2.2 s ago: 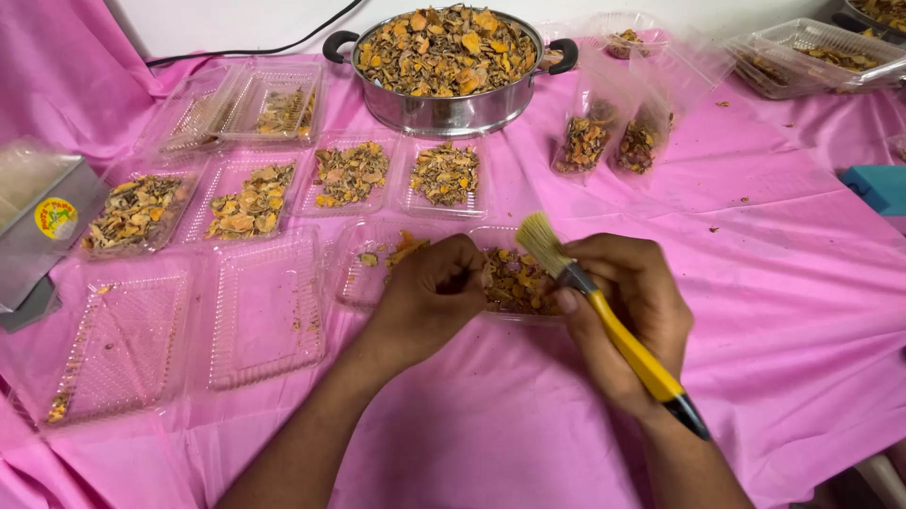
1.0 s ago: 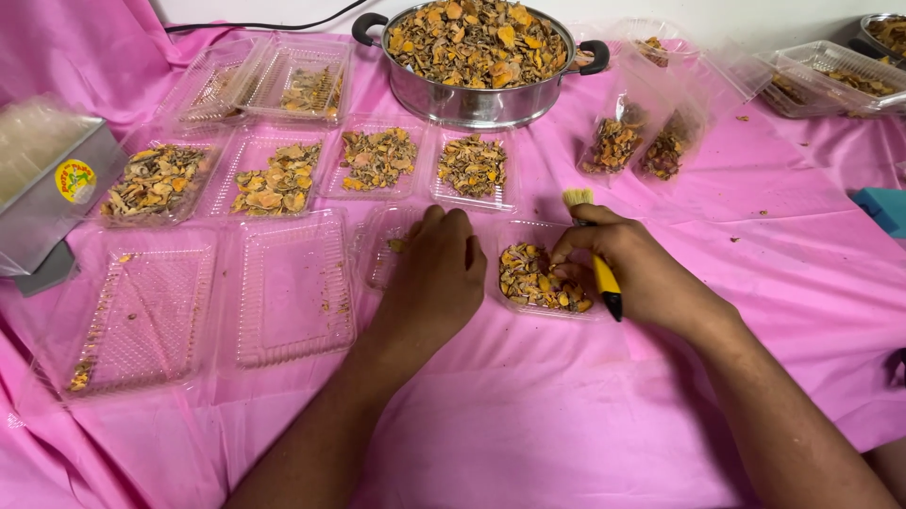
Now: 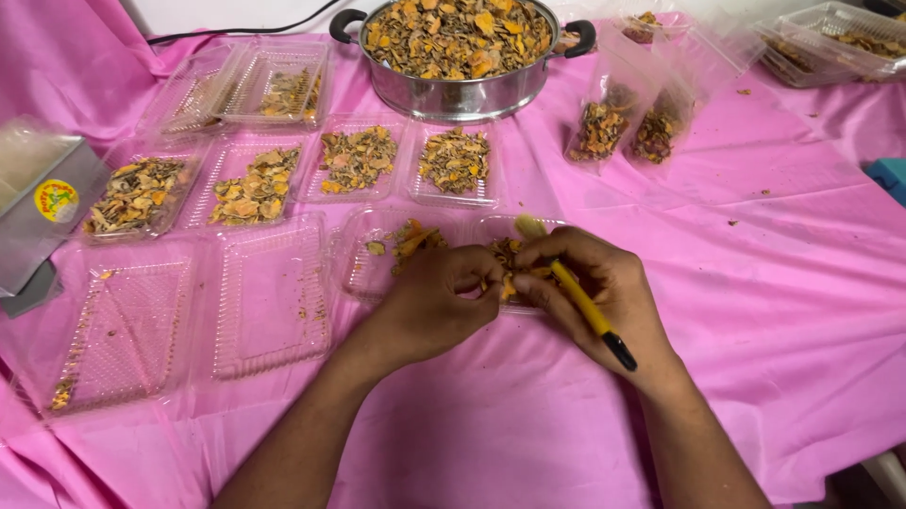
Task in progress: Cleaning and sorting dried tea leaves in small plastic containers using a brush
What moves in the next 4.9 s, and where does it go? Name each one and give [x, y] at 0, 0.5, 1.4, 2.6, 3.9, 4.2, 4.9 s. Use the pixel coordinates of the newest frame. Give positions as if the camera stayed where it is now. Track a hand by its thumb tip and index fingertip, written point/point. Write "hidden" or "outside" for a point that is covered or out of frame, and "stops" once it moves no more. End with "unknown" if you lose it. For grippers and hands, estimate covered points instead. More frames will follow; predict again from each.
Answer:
yellow-handled brush: [576, 293] [606, 336] [576, 340] [582, 308] hidden hidden [598, 278]
dried orange-brown slice: [507, 284] [491, 258] [488, 248] [515, 279] hidden hidden hidden
left hand: [507, 291]/[501, 298] [482, 262]/[487, 269] [479, 251]/[488, 259] [502, 292]/[502, 296] [427, 239]/[417, 246] [435, 243]/[421, 248] [444, 248]/[438, 265]
right hand: [515, 280]/[511, 260] [561, 296]/[561, 268] [541, 297]/[535, 286] [521, 276]/[519, 263] unknown

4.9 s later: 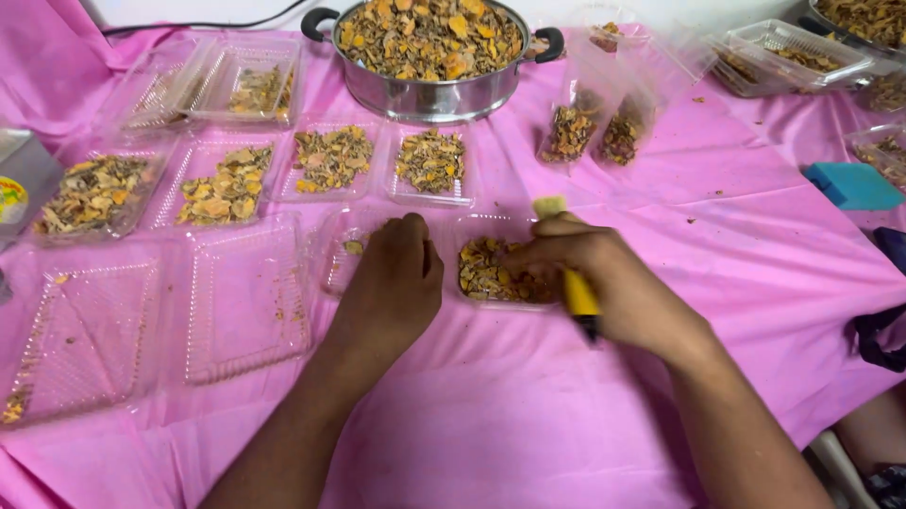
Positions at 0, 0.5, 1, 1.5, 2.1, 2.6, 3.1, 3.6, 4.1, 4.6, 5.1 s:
yellow-handled brush: [572, 276] [536, 266] [527, 275] [544, 264] [568, 294] [609, 325] [585, 322] [560, 321] [570, 318] [576, 310] [578, 331]
dried orange-brown slice: hidden hidden hidden hidden [494, 274] [474, 258] [488, 274] [504, 292] [506, 290] [499, 276] hidden
left hand: [423, 249]/[418, 266] [441, 256]/[438, 272] [465, 276]/[465, 286] [476, 277]/[484, 279] [483, 279]/[482, 282] [466, 267]/[465, 275] [464, 270]/[468, 275] [487, 290]/[497, 298] [491, 287]/[509, 290] [468, 287]/[471, 291] [459, 260]/[461, 274]
right hand: [548, 300]/[502, 278] [496, 294]/[506, 284] [498, 306]/[497, 292] [497, 275]/[491, 267] [507, 275]/[502, 256] [557, 290]/[563, 283] [549, 297]/[545, 296] [524, 290]/[515, 285] [524, 303]/[524, 305] [539, 286]/[530, 271] [545, 305]/[547, 285]

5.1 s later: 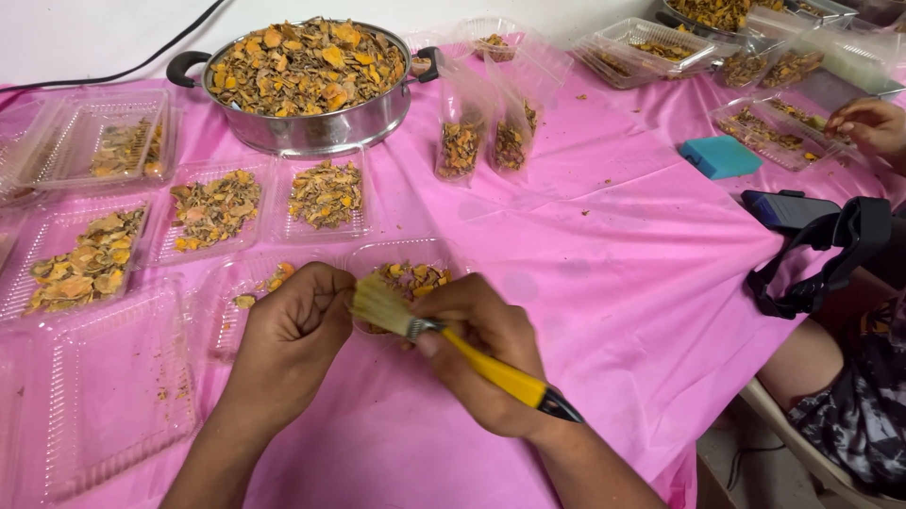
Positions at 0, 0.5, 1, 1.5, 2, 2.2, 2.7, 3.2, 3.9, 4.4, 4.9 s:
yellow-handled brush: [466, 349] [471, 276] [441, 274] [453, 293] [473, 312] [445, 344] [452, 325] [448, 317] [461, 367] [514, 302] [439, 284]
dried orange-brown slice: hidden hidden hidden [396, 298] [373, 291] [370, 289] [364, 284] [391, 310] [373, 295] hidden hidden
left hand: [352, 295]/[355, 309] [276, 280]/[267, 295] [319, 287]/[316, 293] [382, 301]/[398, 302] [363, 306]/[358, 313] [353, 295]/[353, 304] [353, 296]/[362, 299] [385, 299]/[393, 294] [361, 320]/[355, 326] [313, 295]/[300, 300] [292, 288]/[291, 302]
right hand: [428, 330]/[430, 309] [428, 305]/[418, 292] [418, 301]/[416, 301] [398, 307]/[393, 303] [427, 287]/[426, 252] [409, 316]/[409, 310] [408, 301]/[389, 295] [401, 304]/[392, 309] [426, 346]/[411, 321] [456, 282]/[448, 268] [415, 318]/[393, 309]

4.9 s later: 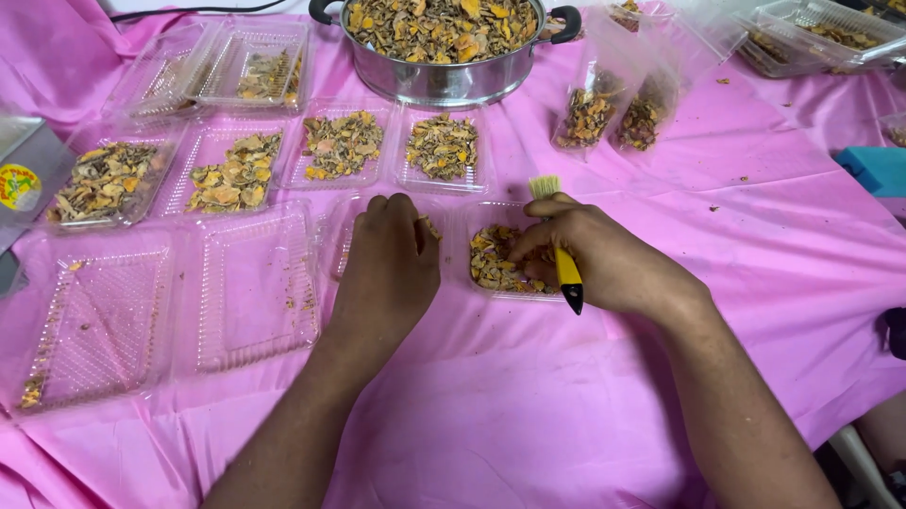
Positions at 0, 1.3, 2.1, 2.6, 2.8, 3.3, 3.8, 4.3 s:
yellow-handled brush: [562, 250] [596, 264] [580, 329] [581, 339] [557, 335] [574, 307] [592, 303] [577, 305]
dried orange-brown slice: hidden [516, 263] [497, 249] [486, 240] [481, 236] [489, 249] [519, 273] [517, 277]
left hand: [417, 228]/[413, 241] [501, 266]/[515, 261] [485, 271]/[466, 274] [471, 254]/[464, 265] [472, 249]/[475, 260] [478, 261]/[480, 272] [496, 273]/[510, 281] [505, 285]/[502, 290]
right hand: [531, 279]/[510, 267] [528, 271]/[526, 265] [546, 311]/[561, 263] [539, 309]/[530, 288] [521, 299]/[505, 291] [539, 274]/[517, 264] [538, 275]/[525, 271] [535, 272]/[530, 257]

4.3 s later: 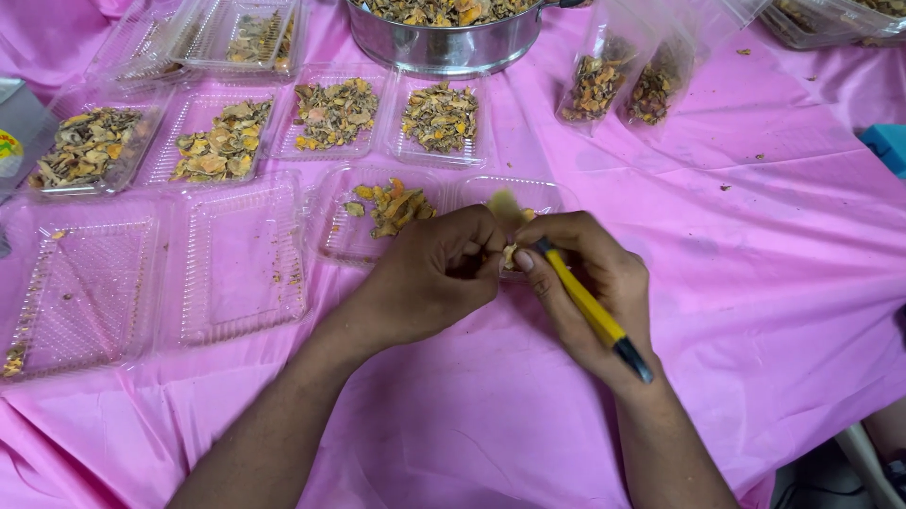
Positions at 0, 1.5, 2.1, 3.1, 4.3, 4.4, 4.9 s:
yellow-handled brush: [572, 287] [532, 226] [597, 279] [579, 285] [573, 318] [602, 305] [574, 290]
dried orange-brown slice: hidden hidden [517, 236] [508, 260] [482, 227] [483, 223] [507, 260]
left hand: [497, 264]/[493, 270] [439, 215]/[438, 226] [488, 235]/[506, 236] [494, 272]/[493, 278] [465, 239]/[447, 248] [462, 243]/[449, 250] [482, 256]/[491, 274]
right hand: [528, 251]/[523, 235] [500, 246]/[492, 237] [533, 250]/[525, 245] [518, 264]/[519, 262] [531, 274]/[516, 256] [558, 260]/[542, 250] [527, 257]/[512, 252]

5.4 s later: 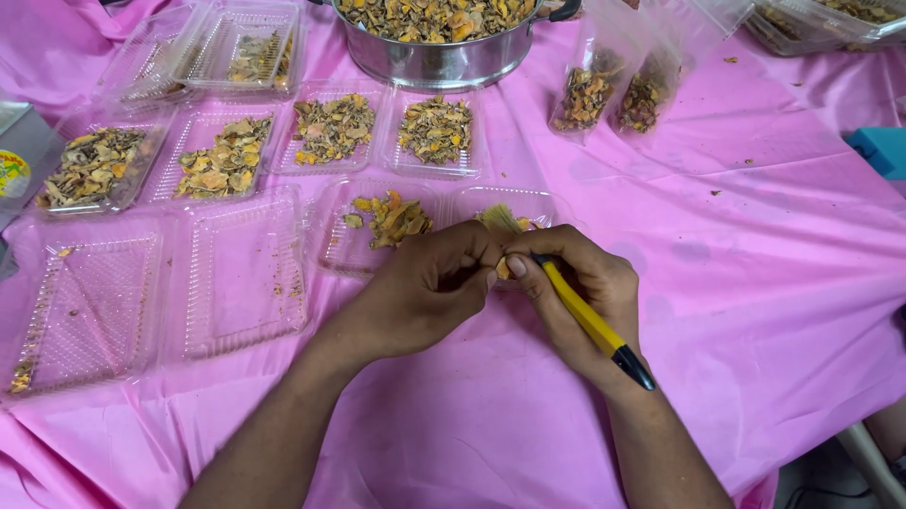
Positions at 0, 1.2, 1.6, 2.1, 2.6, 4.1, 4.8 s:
yellow-handled brush: [569, 297] [638, 250] [526, 239] [576, 237] [573, 277] [572, 296] [601, 303]
dried orange-brown slice: hidden hidden hidden [500, 233] [499, 261] [499, 262] [487, 246]
left hand: [483, 278]/[490, 284] [431, 235]/[421, 236] [416, 218]/[410, 236] [481, 250]/[479, 256] [481, 274]/[474, 281] [483, 260]/[493, 263] [472, 272]/[460, 269]
right hand: [512, 254]/[500, 251] [568, 214]/[563, 213] [482, 267]/[474, 252] [513, 241]/[509, 240] [504, 267]/[506, 269] [518, 258]/[504, 258] [555, 273]/[569, 227]

